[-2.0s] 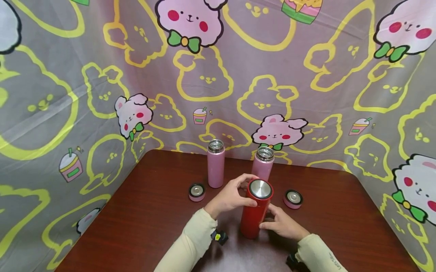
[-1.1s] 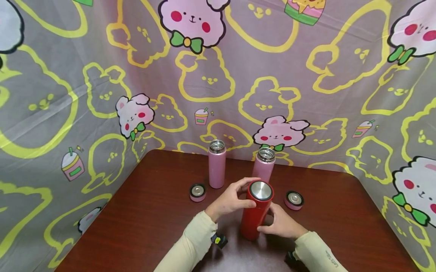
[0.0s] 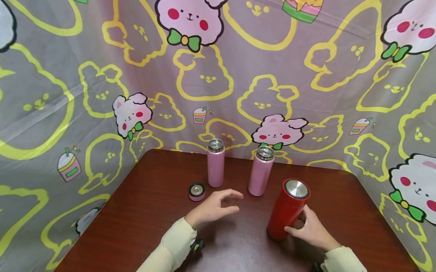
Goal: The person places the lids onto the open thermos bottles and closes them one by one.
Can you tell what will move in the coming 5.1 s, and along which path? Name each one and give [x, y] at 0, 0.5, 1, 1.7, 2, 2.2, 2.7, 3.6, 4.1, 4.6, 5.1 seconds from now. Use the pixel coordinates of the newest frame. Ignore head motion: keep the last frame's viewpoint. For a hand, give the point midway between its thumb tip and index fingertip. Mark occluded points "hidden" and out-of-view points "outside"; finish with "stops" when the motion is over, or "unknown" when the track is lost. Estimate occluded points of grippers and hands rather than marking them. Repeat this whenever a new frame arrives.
red thermos bottle: [284, 218] [306, 216] [325, 211] [329, 191] [327, 187] stops
red lid with steel top: [296, 192] [320, 191] [343, 187] [344, 169] [341, 164] stops
left hand: [242, 203] [225, 204] [218, 202] [216, 199] [215, 197] [215, 197] [214, 194] [210, 158] [214, 156] [215, 157] [218, 161]
right hand: [286, 216] [309, 216] [328, 210] [332, 191] [330, 187] [329, 186] [329, 191] [291, 202] [289, 195] [289, 198] [289, 204]

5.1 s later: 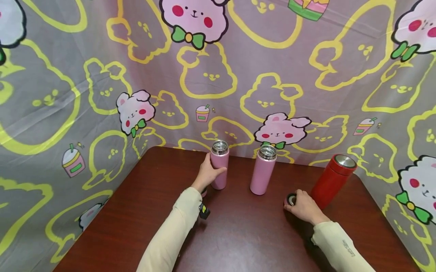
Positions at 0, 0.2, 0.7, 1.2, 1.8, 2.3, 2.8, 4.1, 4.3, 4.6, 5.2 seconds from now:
pink thermos bottle: [219, 165] [221, 168] [224, 175] [227, 183] [234, 192] [242, 197] [243, 198] stops
pink lid with steel top: [291, 200] [290, 202] [287, 205] [279, 204] [271, 192] [272, 181] [273, 170] [266, 169] stops
left hand: [220, 160] [222, 163] [225, 170] [228, 179] [237, 188] [244, 194] stops
right hand: [290, 203] [290, 204] [284, 205] [274, 203] [268, 191] [271, 181] [272, 169] [264, 167] [264, 168] [264, 166] [266, 169]

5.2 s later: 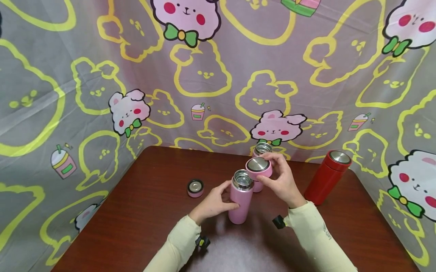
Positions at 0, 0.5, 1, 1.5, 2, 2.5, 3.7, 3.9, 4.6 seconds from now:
pink lid with steel top: [259, 168] [260, 169] [255, 172] [250, 172] [248, 172] [247, 174] stops
right hand: [261, 167] [263, 172] [256, 170] [252, 168] [250, 168] [249, 171] [248, 175] [248, 175] [249, 179]

